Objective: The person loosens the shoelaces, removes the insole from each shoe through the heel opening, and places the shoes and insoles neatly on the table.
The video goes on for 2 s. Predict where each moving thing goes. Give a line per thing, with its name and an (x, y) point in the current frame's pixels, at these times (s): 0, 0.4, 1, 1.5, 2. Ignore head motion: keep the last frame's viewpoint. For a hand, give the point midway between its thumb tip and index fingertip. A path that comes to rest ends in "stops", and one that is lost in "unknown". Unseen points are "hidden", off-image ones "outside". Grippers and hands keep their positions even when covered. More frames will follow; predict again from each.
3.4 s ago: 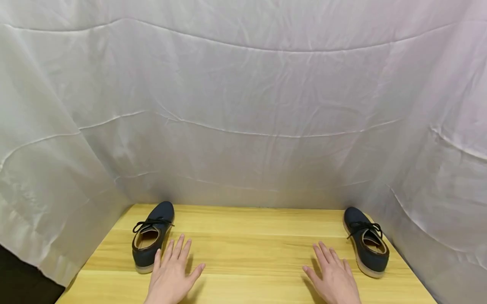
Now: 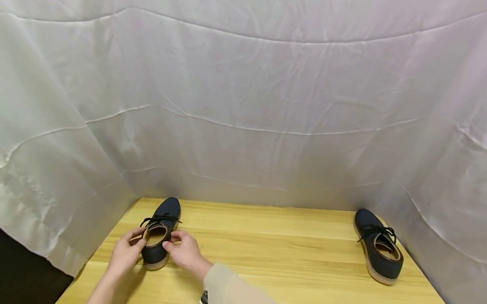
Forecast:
navy lace-up shoe: (161, 231) (163, 235) (175, 241) (192, 245) (209, 251)
left hand: (147, 233) (151, 238) (166, 245) (186, 251) (208, 259)
right hand: (167, 239) (172, 239) (188, 242) (206, 245) (229, 251)

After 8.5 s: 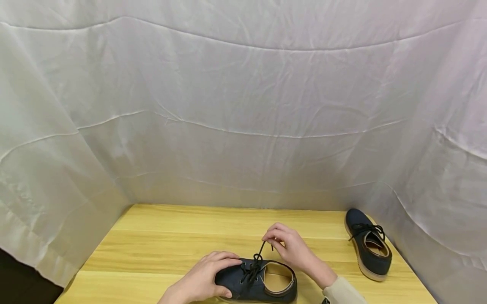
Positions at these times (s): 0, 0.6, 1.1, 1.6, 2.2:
right hand: (266, 241) (270, 237) (274, 234) (278, 231) (284, 227)

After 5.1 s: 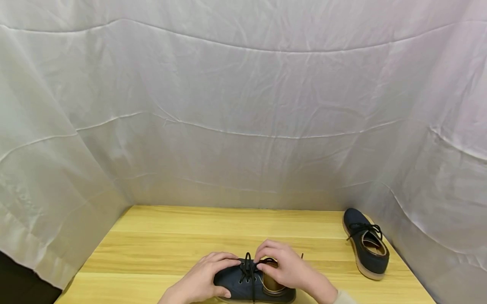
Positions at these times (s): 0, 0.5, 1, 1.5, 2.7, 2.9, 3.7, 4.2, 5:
right hand: (257, 266) (254, 270) (254, 267) (256, 260) (253, 269) (253, 271) (256, 263) (262, 252) (266, 249)

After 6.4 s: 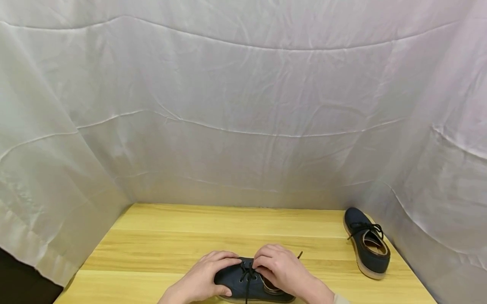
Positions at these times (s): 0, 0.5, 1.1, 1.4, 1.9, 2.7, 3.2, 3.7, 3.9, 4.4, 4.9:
right hand: (255, 270) (260, 260) (269, 247) (274, 240) (283, 234) (292, 234) (288, 237) (274, 253) (273, 261) (273, 261) (276, 264)

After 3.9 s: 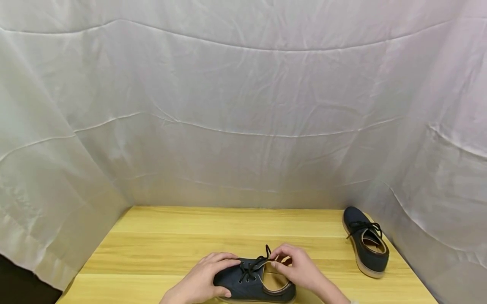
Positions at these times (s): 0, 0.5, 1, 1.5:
left hand: (238, 277) (238, 278) (237, 271) (236, 260)
right hand: (271, 261) (272, 261) (275, 264) (279, 270)

